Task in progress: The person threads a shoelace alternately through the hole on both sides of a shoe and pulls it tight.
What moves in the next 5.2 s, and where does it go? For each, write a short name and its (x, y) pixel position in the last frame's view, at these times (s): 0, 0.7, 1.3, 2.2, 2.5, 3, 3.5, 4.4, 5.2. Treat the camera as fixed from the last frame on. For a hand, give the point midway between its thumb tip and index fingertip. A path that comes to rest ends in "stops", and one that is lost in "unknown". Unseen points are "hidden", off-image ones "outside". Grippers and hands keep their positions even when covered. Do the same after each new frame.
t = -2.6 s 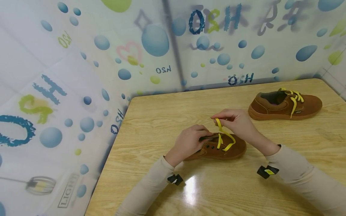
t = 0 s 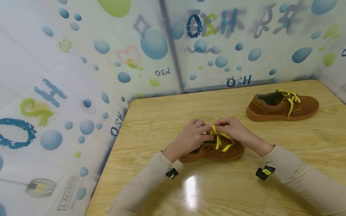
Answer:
yellow shoelace: (221, 137) (217, 138) (214, 140) (211, 140) (208, 140) (206, 143) (206, 143) (212, 154) (219, 155)
left hand: (209, 137) (200, 148) (192, 149) (183, 149) (181, 154) (177, 155) (179, 158) (203, 194) outside
right hand: (210, 128) (209, 125) (212, 127) (209, 128) (209, 130) (216, 134) (212, 144) (212, 142) (222, 196)

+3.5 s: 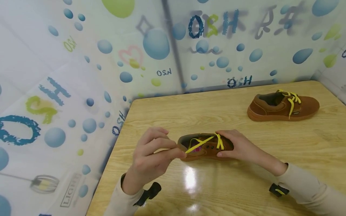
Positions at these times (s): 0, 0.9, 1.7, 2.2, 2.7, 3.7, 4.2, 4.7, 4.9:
yellow shoelace: (208, 140) (215, 151) (221, 152) (223, 152) (223, 150) (219, 142) (217, 138) stops
left hand: (182, 155) (205, 190) (225, 212) (205, 141) (210, 147) (208, 147) (209, 147) (203, 145) (206, 143)
right hand: (214, 143) (213, 141) (224, 193) (223, 191) (217, 190) (212, 166) (215, 152) stops

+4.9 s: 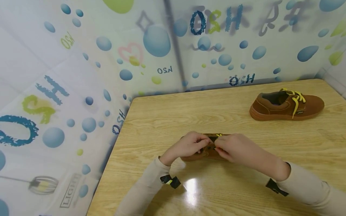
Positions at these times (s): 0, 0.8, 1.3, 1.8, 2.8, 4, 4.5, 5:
yellow shoelace: (218, 136) (219, 136) (219, 137) (204, 142) (201, 140) stops
left hand: (208, 143) (206, 146) (205, 145) (194, 137) (176, 127) (170, 124) (170, 123) (166, 119)
right hand: (217, 152) (214, 152) (215, 153) (212, 153) (215, 146) stops

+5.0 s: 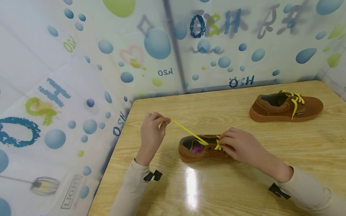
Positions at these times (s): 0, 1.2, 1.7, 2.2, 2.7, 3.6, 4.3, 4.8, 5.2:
yellow shoelace: (199, 139) (202, 140) (201, 142) (203, 143) (209, 142) (219, 137) (219, 141) stops
left hand: (167, 121) (157, 115) (174, 129) (192, 141) (196, 138) (206, 139) stops

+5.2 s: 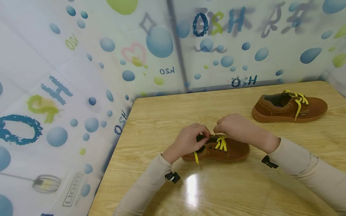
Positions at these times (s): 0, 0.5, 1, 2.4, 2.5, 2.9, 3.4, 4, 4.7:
yellow shoelace: (221, 142) (221, 143) (220, 143) (215, 140) stops
right hand: (218, 133) (216, 135) (216, 136) (211, 130) (211, 131) (213, 144) (215, 142) (212, 140) (213, 144)

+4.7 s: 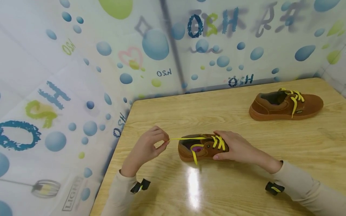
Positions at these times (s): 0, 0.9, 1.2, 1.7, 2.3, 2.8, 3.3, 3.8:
yellow shoelace: (211, 140) (197, 145) (196, 146) (211, 139) (214, 144) stops
left hand: (166, 143) (180, 152) (182, 150) (199, 146) (204, 148) stops
right hand: (211, 144) (197, 145) (196, 143) (203, 132) (203, 133) (204, 139) (204, 143) (204, 142)

